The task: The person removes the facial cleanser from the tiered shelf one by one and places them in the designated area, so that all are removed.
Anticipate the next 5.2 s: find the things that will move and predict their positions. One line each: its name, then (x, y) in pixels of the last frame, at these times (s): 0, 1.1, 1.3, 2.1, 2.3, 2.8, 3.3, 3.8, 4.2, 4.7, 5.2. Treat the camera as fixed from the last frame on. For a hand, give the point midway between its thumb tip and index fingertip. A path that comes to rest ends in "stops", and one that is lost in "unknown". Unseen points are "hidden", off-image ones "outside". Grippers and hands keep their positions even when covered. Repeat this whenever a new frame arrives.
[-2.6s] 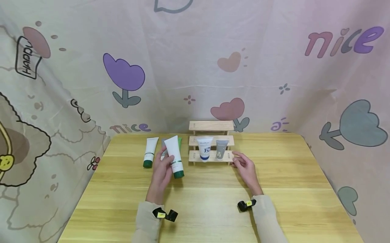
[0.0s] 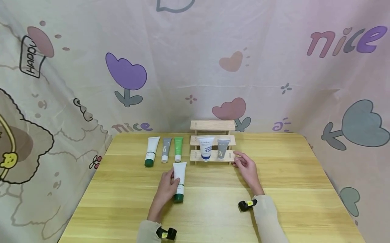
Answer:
white and blue cleanser tube: (206, 148) (206, 148) (206, 148) (206, 148) (206, 149) (198, 150) (187, 153) (177, 158) (172, 166) (164, 173) (163, 180)
left hand: (171, 175) (195, 153) (197, 149) (202, 151) (201, 151) (193, 153) (183, 156) (170, 161) (163, 168) (155, 174) (154, 181)

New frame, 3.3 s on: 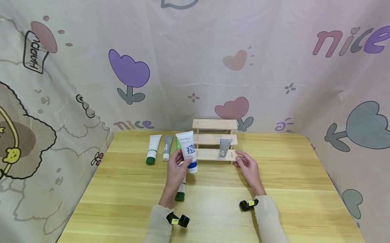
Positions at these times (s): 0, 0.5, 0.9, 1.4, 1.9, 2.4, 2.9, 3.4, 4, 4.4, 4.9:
white and blue cleanser tube: (189, 151) (179, 156) (173, 165) (165, 171) (164, 178) (164, 182) stops
left hand: (184, 155) (172, 160) (164, 166) (157, 172) (155, 179) (156, 182) (154, 182) (153, 182) (153, 182) (165, 172) (191, 161)

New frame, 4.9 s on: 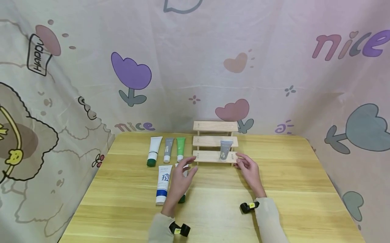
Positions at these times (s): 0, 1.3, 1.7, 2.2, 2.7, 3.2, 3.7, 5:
gray cleanser tube: (225, 150) (225, 150) (224, 152) (218, 151) (206, 152) (189, 155) (173, 162) (149, 185)
left hand: (193, 163) (221, 150) (220, 150) (213, 149) (200, 149) (181, 151) (166, 159) (141, 181)

